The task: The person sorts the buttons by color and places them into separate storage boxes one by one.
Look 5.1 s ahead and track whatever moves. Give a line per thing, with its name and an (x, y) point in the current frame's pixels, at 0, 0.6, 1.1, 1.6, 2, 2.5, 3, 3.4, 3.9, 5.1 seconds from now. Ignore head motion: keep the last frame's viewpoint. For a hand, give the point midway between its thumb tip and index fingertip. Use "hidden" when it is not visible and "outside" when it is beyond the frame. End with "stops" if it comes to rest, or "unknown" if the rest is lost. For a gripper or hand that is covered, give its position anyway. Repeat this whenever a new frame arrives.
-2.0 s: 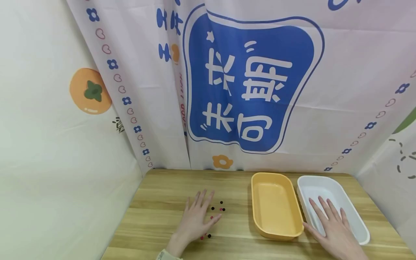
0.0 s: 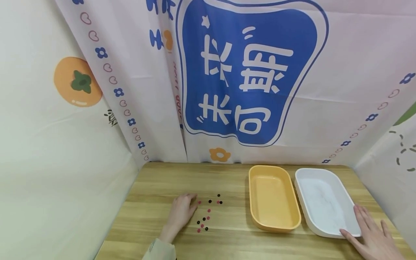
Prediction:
small pink button: (200, 202) (199, 202) (196, 198) (195, 189) (196, 188) (206, 187) (230, 190) (243, 192) (254, 193) (256, 213)
left hand: (192, 200) (195, 201) (193, 198) (190, 188) (191, 186) (202, 188) (226, 191) (240, 194) (250, 194) (213, 201)
right hand: (341, 214) (341, 214) (341, 214) (341, 214) (341, 214) (342, 213) (338, 211) (333, 208) stops

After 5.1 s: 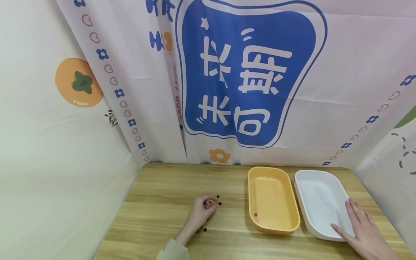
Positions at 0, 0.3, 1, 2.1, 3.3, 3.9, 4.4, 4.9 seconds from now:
small pink button: (217, 203) (217, 203) (217, 204) (217, 203) (213, 195) (222, 189) (230, 188) (242, 190)
left hand: (212, 202) (211, 203) (212, 203) (213, 203) (208, 196) (218, 191) (226, 188) (239, 191)

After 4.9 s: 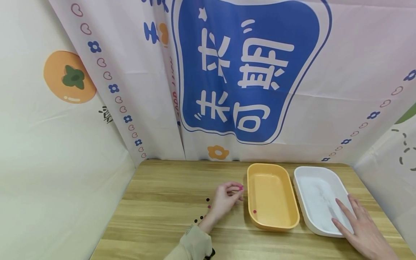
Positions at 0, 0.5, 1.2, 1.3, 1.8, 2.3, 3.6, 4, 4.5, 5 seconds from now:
small pink button: (241, 188) (252, 190) (264, 195) (263, 196) (258, 201) (253, 206) stops
left hand: (239, 189) (250, 191) (259, 197) (259, 197) (246, 199) (224, 202) (204, 206) stops

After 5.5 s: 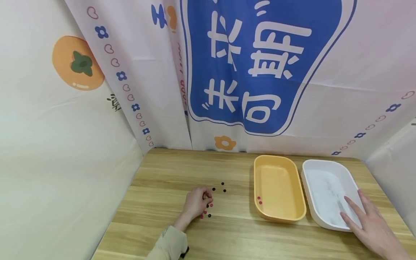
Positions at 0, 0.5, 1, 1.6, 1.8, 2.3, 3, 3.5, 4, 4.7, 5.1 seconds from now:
small pink button: (208, 195) (208, 187) (212, 189) (217, 188) (220, 186) (229, 183) (249, 181) (264, 184) (268, 209) stops
left hand: (207, 198) (204, 194) (208, 191) (214, 189) (216, 187) (226, 184) (246, 183) (262, 185) (264, 192) (230, 198) (214, 202)

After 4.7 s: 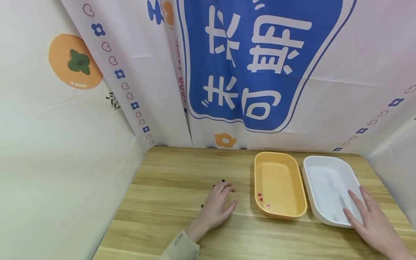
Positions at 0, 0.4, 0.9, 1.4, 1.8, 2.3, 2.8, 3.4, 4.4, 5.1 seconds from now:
small pink button: hidden hidden hidden (212, 200) (211, 199) (213, 195) (214, 195) (213, 194) (212, 188) (215, 187)
left hand: (230, 195) (214, 200) (207, 203) (208, 203) (206, 201) (207, 199) (208, 197) (208, 194) (207, 189) (212, 187)

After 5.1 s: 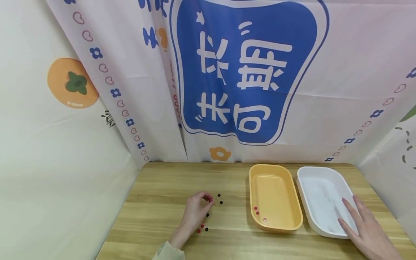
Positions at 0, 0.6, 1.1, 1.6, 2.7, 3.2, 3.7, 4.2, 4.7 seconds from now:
small pink button: (211, 199) (225, 192) (246, 191) (261, 195) (258, 207) stops
left hand: (208, 200) (223, 193) (243, 192) (257, 197) (234, 199) (207, 205) (199, 210) (198, 223) (199, 226)

